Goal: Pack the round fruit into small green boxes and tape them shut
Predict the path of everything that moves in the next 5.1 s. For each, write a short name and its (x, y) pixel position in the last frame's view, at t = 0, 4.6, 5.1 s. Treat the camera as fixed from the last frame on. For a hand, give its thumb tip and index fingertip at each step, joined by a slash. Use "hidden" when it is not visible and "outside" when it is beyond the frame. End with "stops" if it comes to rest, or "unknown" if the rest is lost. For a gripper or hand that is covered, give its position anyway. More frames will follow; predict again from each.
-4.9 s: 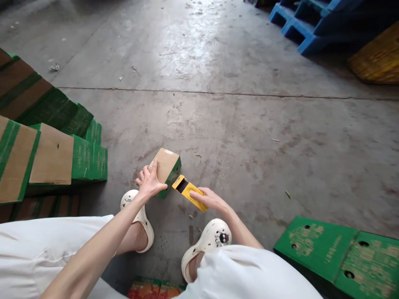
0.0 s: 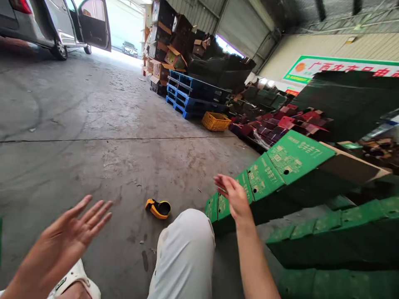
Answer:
small green cardboard fruit box: (309, 170) (150, 180) (120, 192)
left hand: (96, 204)/(102, 193) (146, 145)/(143, 151) (116, 224)/(116, 223)
right hand: (224, 177)/(218, 177) (172, 124)/(161, 140) (134, 204)/(136, 202)

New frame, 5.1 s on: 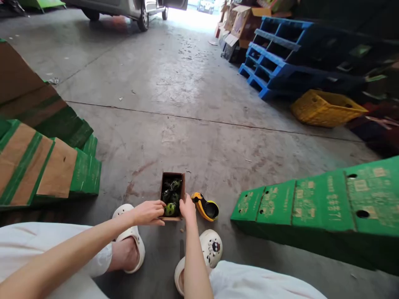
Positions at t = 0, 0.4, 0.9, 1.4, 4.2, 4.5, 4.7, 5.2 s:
small green cardboard fruit box: (173, 196) (170, 205) (174, 197) stops
right hand: (182, 201)/(183, 198) (189, 206)/(182, 209) (194, 194)/(189, 196) (184, 203)/(179, 200) (188, 194)/(180, 185) (189, 205)/(178, 196) (186, 203)/(178, 196) (186, 202)/(186, 186)

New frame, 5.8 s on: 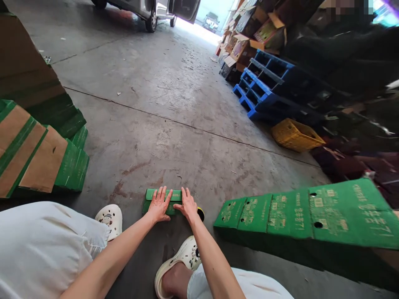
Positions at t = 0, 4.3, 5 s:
left hand: (168, 217)/(172, 190) (168, 199)/(169, 198) (167, 195)/(170, 199)
right hand: (178, 205)/(180, 188) (180, 207)/(179, 204) unknown

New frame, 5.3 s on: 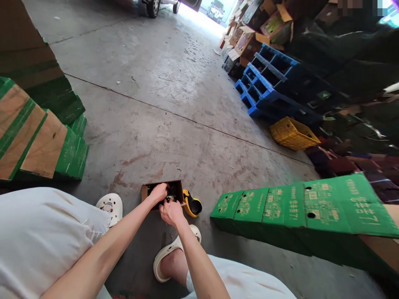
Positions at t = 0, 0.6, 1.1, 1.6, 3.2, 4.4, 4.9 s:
left hand: (164, 190)/(168, 188) (155, 200)/(158, 198) (159, 202)/(160, 197) (156, 202)/(157, 199) (161, 201)/(164, 200) unknown
right hand: (163, 208)/(162, 209) (168, 204)/(171, 195) (173, 200)/(172, 194) (166, 192)/(167, 193) (173, 198)/(170, 195) (167, 209)/(170, 206) (170, 198)/(176, 200)

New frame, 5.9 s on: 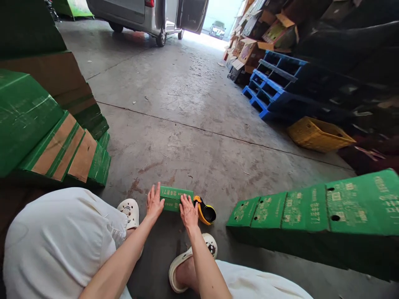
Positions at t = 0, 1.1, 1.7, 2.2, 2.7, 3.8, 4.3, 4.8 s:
yellow tape dispenser: (205, 212) (205, 212) (203, 206) (206, 192) (182, 188) (169, 189) (172, 190) (166, 189)
left hand: (162, 200)/(160, 184) (175, 213)/(180, 189) (170, 212)/(181, 189) (172, 210)/(181, 188) (175, 214)/(182, 193) (160, 183)/(160, 188) (150, 182)/(151, 185) (149, 186)/(150, 188)
right hand: (182, 205)/(180, 196) (179, 216)/(181, 189) (201, 205)/(205, 209) (206, 195)/(207, 201) (183, 189)/(186, 195) (172, 191)/(179, 196) (173, 192)/(182, 196) (167, 192)/(179, 194)

